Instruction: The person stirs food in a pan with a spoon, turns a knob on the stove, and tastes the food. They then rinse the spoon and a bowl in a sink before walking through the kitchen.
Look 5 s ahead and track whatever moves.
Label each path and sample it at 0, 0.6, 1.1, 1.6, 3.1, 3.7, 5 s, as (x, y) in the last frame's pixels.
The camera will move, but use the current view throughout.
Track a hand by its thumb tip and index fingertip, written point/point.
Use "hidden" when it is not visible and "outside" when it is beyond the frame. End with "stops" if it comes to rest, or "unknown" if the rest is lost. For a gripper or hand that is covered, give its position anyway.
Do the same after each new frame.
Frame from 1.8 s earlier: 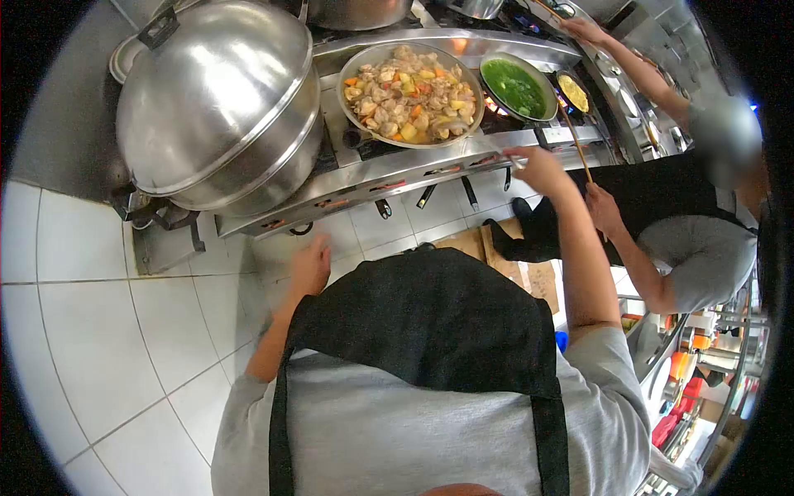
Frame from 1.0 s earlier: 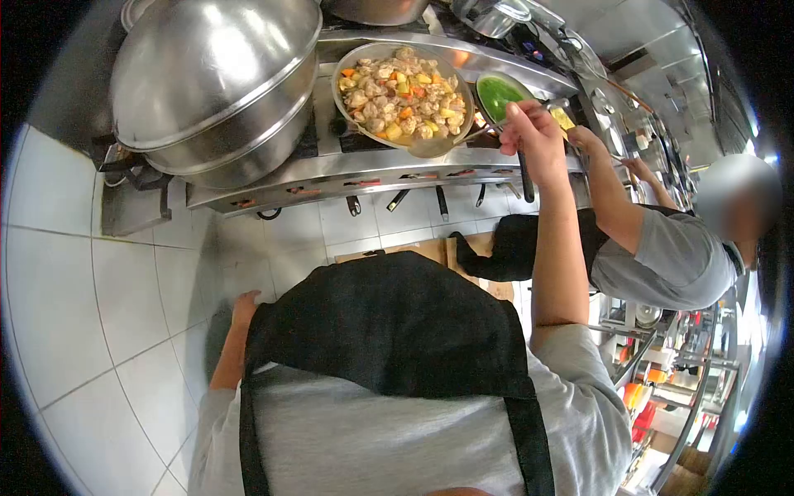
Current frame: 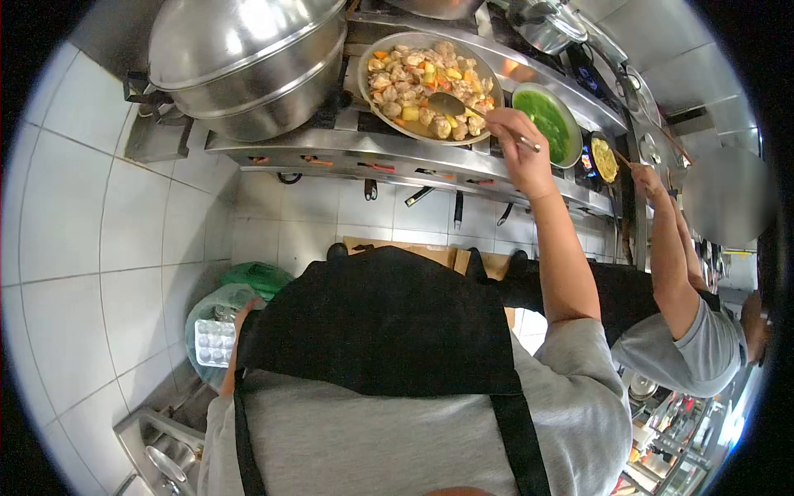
large metal serving spoon: (479, 117) (457, 136) (516, 101) (438, 106) (440, 86) (410, 94) (398, 78)
left hand: (265, 311)/(263, 301) (283, 331)/(277, 321) (288, 323)/(277, 310) (363, 115)/(350, 83) (361, 111)/(353, 88) (320, 264)/(319, 242) (316, 349)/(320, 339)
right hand: (495, 129)/(490, 121) (471, 140)/(468, 135) (535, 111)/(533, 105) (444, 147)/(445, 124) (448, 125)/(457, 116) (400, 133)/(417, 120) (421, 91)/(422, 78)

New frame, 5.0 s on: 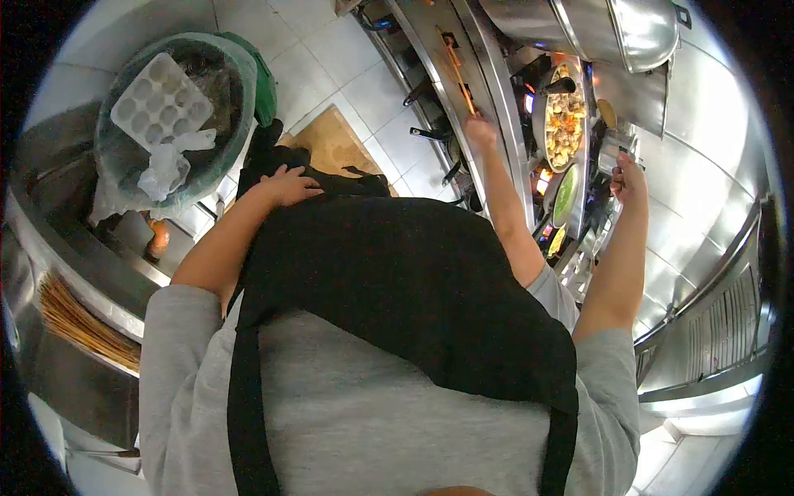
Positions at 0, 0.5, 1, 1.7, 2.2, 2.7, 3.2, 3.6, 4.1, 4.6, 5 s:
large metal serving spoon: (614, 135) (609, 141) (606, 140) (604, 145) (594, 177) (586, 171) (611, 196) (623, 193) (597, 170) (612, 177) (664, 179)
left hand: (320, 196)/(316, 186) (310, 199)/(318, 193) (311, 196)/(315, 187) (311, 194)/(314, 186) (232, 128)/(237, 125) (399, 70)/(399, 54) (414, 81)/(405, 72) (367, 105)/(358, 98) (334, 131)/(326, 126) (312, 145)/(306, 140) (289, 136)/(286, 133)
right hand: (617, 156)/(619, 150) (614, 155)/(615, 159) (609, 162)/(611, 156) (610, 162)/(609, 156) (596, 207)/(594, 199) (583, 201)/(585, 192) (619, 209)/(613, 204) (625, 204)/(624, 201) (605, 185)/(602, 183) (630, 206)/(625, 200) (699, 229)/(697, 222)

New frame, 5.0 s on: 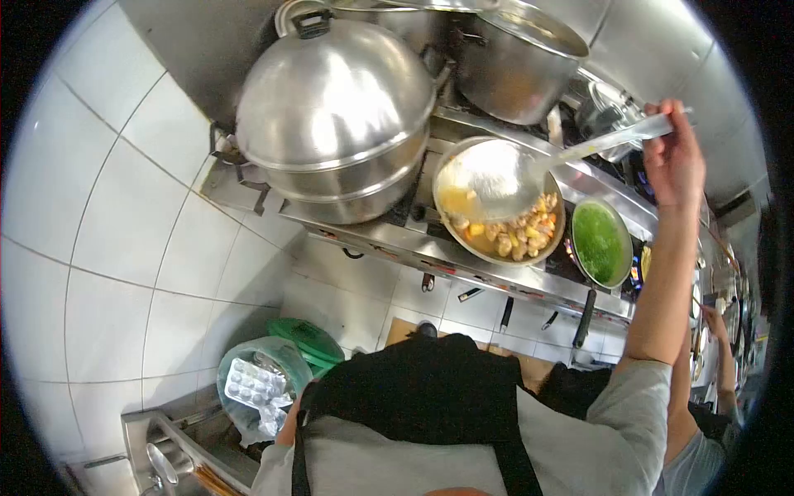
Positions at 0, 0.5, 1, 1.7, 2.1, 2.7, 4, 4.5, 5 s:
large metal serving spoon: (558, 159) (506, 252) (477, 349) (455, 485) (448, 423) outside outside stops
left hand: (322, 386)/(325, 382) (312, 397)/(317, 393) (300, 402)/(310, 401) (298, 407)/(302, 402) (301, 416)/(302, 411) (219, 468)/(230, 439) outside outside outside

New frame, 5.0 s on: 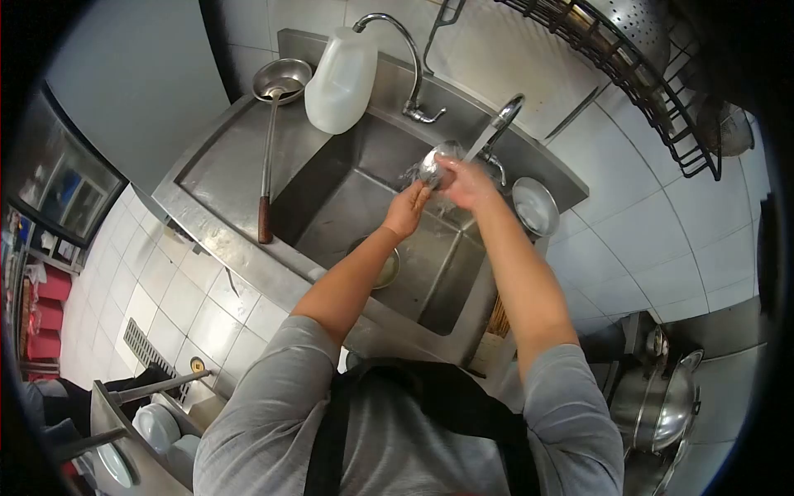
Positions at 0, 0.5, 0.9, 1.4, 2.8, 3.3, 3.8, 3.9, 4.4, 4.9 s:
large metal serving spoon: (426, 177) (437, 186) (424, 202) (424, 177) (254, 102) (251, 106) (240, 123) stops
left hand: (426, 190)/(425, 193) (438, 193)/(433, 193) (425, 206)/(415, 211) (419, 185)/(419, 184) (253, 113)/(245, 109) (247, 125)/(241, 117) (300, 229)/(307, 221) (305, 206)/(318, 200) (219, 277)/(210, 268) (160, 352)/(150, 338)
right hand: (440, 148)/(439, 151) (449, 165)/(459, 146) (439, 178)/(449, 176) (489, 170)/(488, 168) (384, 265)/(390, 254) (513, 230)/(467, 204) (405, 273)/(412, 267) (458, 258)/(455, 249) (412, 250)/(412, 230) (86, 250)/(87, 233)

